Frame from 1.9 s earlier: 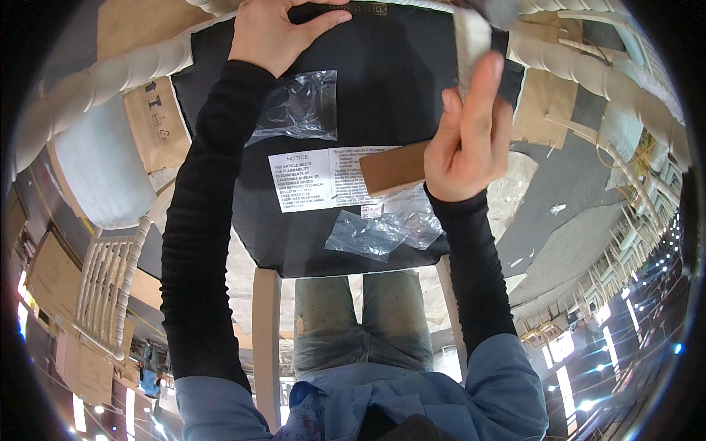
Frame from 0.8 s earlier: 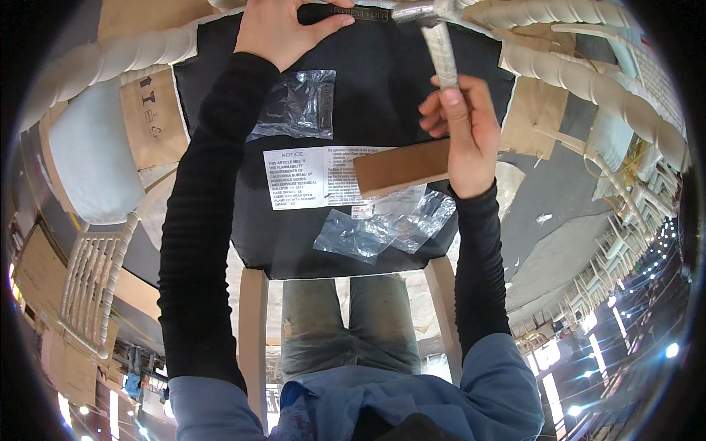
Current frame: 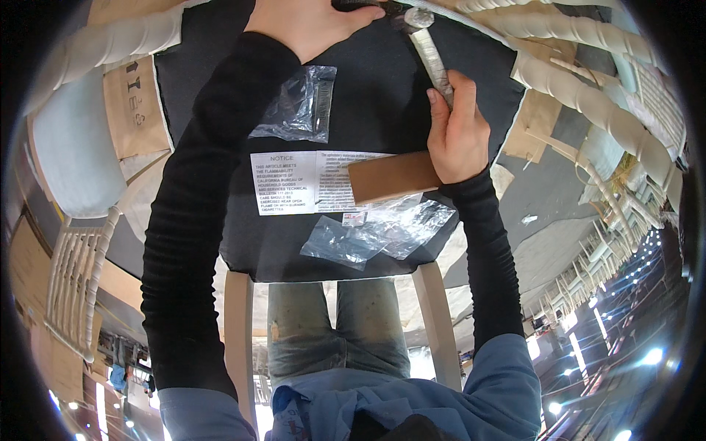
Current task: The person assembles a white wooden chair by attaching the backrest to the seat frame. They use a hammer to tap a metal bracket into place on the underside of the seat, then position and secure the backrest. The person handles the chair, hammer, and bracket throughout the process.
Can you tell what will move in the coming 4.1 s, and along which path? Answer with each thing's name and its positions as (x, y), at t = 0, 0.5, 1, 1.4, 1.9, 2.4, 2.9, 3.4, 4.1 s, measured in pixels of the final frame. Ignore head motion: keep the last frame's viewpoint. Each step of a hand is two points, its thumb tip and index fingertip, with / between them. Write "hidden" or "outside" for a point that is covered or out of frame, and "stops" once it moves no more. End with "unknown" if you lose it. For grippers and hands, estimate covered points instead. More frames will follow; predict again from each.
steel hammer with white taped handle: (428, 53) (445, 53) (440, 40) (510, 68) (427, 45) (473, 71) (432, 65) (409, 64) (413, 73)
small metal nameplate bracket: (370, 3) (374, 8) (380, 9) (375, 9) (367, 6) (373, 17) (370, 9) (380, 14) (386, 13)
left hand: (377, 10)/outside (375, 8)/outside (375, 8)/outside (354, 13)/outside (353, 11)/outside (359, 31)/(351, 21) (362, 16)/outside (384, 35)/outside (374, 32)/outside
right hand: (432, 91)/(449, 73) (441, 93)/(461, 76) (438, 80)/(461, 65) (458, 104)/(472, 91) (422, 81)/(442, 78) (451, 107)/(463, 106) (424, 102)/(440, 103) (398, 102)/(415, 100) (397, 107)/(416, 103)

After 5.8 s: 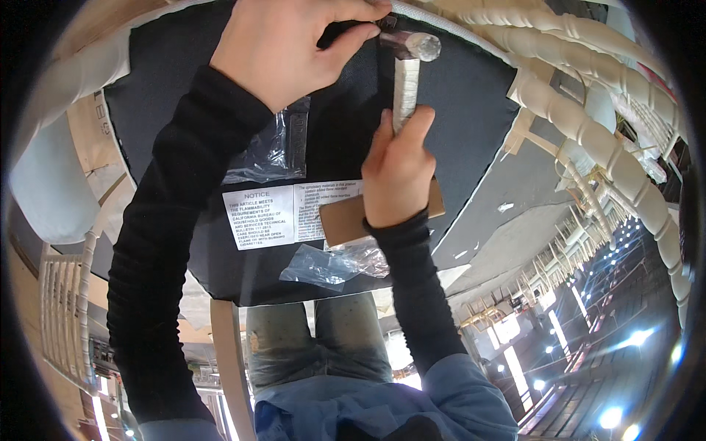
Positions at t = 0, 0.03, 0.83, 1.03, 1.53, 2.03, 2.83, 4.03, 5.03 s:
steel hammer with white taped handle: (406, 83) (410, 83) (435, 121) (450, 127) (430, 140) (434, 129) (451, 16) (429, 25) (436, 74)
small metal nameplate bracket: (381, 21) (381, 20) (374, 36) (362, 20) (378, 4) (365, 1) outside hidden (386, 32)
left hand: (369, 26)/(381, 8) (370, 26)/(381, 8) (370, 55)/(346, 24) (340, 42)/(333, 1) outside outside (377, 3)/outside outside (369, 39)/(369, 13)
right hand: (380, 121)/(402, 122) (382, 122)/(404, 123) (440, 150)/(456, 136) (451, 158)/(465, 143) (436, 173)/(449, 161) (441, 165)/(446, 157) (404, 28)/(417, 28) (389, 13)/(398, 17) (425, 114)/(448, 100)

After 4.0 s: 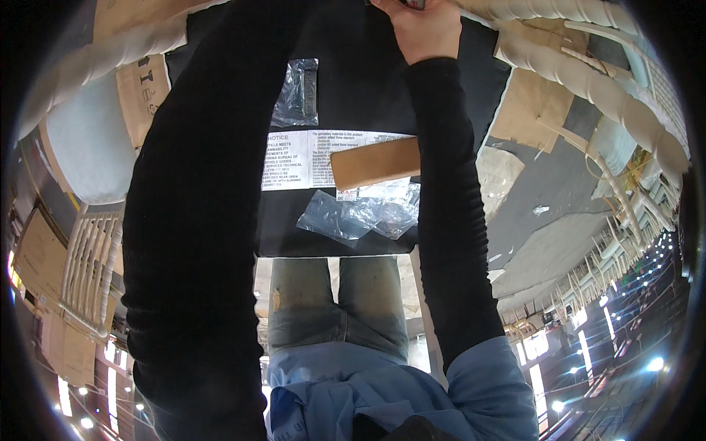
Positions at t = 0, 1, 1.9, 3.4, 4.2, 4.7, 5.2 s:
steel hammer with white taped handle: (416, 3) (421, 38) (406, 63) (422, 43) (406, 52) (400, 55) (426, 69)
small metal nameplate bracket: hidden (371, 8) (359, 1) (354, 2) (365, 1) (367, 1) (359, 3)
left hand: outside (360, 14)/outside (341, 5)/outside (344, 7)/outside (355, 3)/outside (351, 15)/outside (351, 15)/outside
right hand: outside/(391, 0) (415, 69)/(436, 59) (420, 77)/(436, 61) (418, 76)/(435, 71) (392, 78)/(409, 78) (378, 77)/(399, 74) (404, 87)/(417, 91)

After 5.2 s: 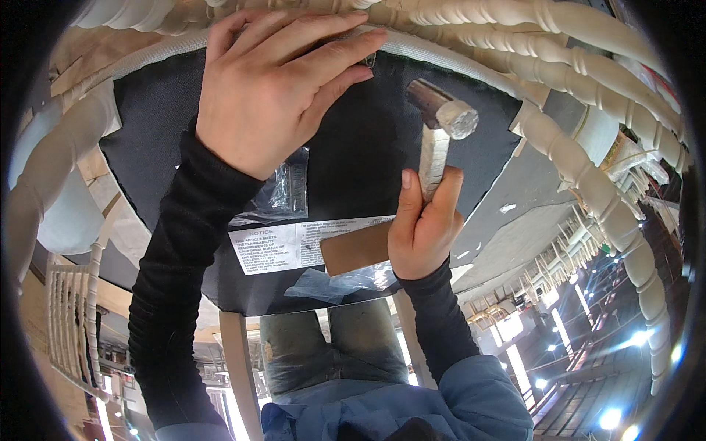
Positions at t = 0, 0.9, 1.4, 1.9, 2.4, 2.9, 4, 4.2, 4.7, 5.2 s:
steel hammer with white taped handle: (435, 149) (545, 247) (525, 336) (509, 331) (518, 288) (473, 244) (416, 255) (456, 262) (434, 277) (427, 256)
small metal nameplate bracket: (364, 58) (408, 304) (394, 352) (392, 338) hidden hidden (323, 294) (336, 304) (345, 317) (352, 311)
left hand: (350, 74)/(378, 40) (408, 310)/(421, 215) (377, 347)/(415, 400) (376, 333)/(418, 387) (345, 283)/(351, 270) (283, 253)/(279, 245) (354, 306)/(349, 291) (350, 321)/(358, 306) (338, 324)/(343, 271) (342, 323)/(350, 275)
right hand: (408, 173)/(421, 174) (436, 291)/(447, 254) (414, 339)/(432, 337) (402, 346)/(424, 333) (412, 305)/(442, 288) (422, 266)/(428, 250) (369, 295)/(370, 286) (382, 303)/(387, 292) (378, 303)/(385, 297) (371, 297)/(379, 286)

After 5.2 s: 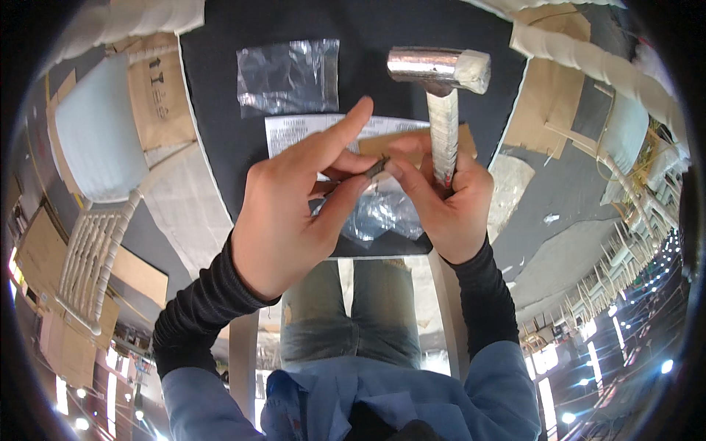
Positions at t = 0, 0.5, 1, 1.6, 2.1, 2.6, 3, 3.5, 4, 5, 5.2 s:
steel hammer with white taped handle: (443, 116) outside (478, 16) (452, 26) (432, 11) (429, 12) (441, 8) (428, 0) (468, 7) (501, 35) (476, 7)
small metal nameplate bracket: (368, 172) (380, 9) outside outside outside outside outside outside outside outside outside
left hand: (356, 184)/(363, 104) (347, 12)/outside outside outside outside outside outside outside outside outside outside
right hand: (390, 166)/(399, 154) (408, 7)/(406, 19) (439, 36)/(443, 46) (438, 62)/(451, 60) (430, 48)/(450, 35) (421, 46)/(440, 34) (430, 50)/(453, 31) (437, 60)/(437, 17) (436, 63)/(453, 19) (446, 58)/(459, 14) (460, 54)/(491, 13)

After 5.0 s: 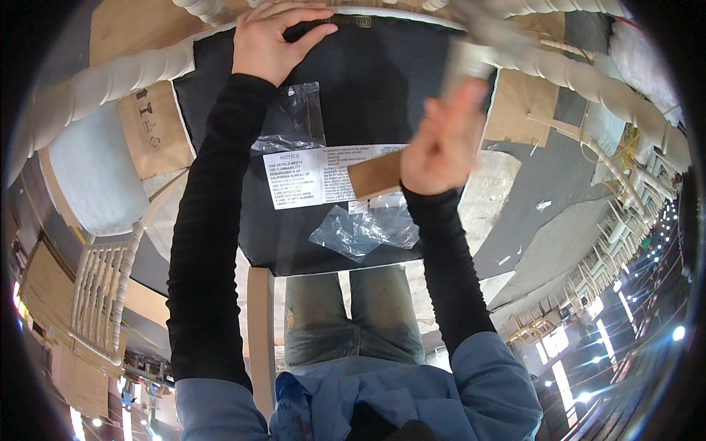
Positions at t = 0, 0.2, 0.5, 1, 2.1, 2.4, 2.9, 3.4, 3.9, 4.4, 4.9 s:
steel hammer with white taped handle: (468, 61) (443, 36) (513, 103) (454, 147) (393, 2) (379, 6) (370, 2) (367, 3) (367, 7) (387, 28) (360, 38)
left hand: (332, 26)/(331, 9) (323, 29)/(324, 11) (314, 85)/(321, 54) outside (316, 66)/(299, 43) (317, 40)/(298, 18) (315, 34)/(300, 16) (313, 34)/(299, 17) (318, 31)/(301, 15) stops
right hand: (419, 86)/(428, 48) (432, 83)/(457, 42) (476, 133)/(474, 126) (429, 180)/(429, 179) (348, 30)/(352, 27) (344, 24)/(347, 23) (341, 22)/(343, 21) (343, 23)/(345, 22) (344, 24)/(350, 13) (384, 72)/(385, 77) (381, 78)/(380, 42)

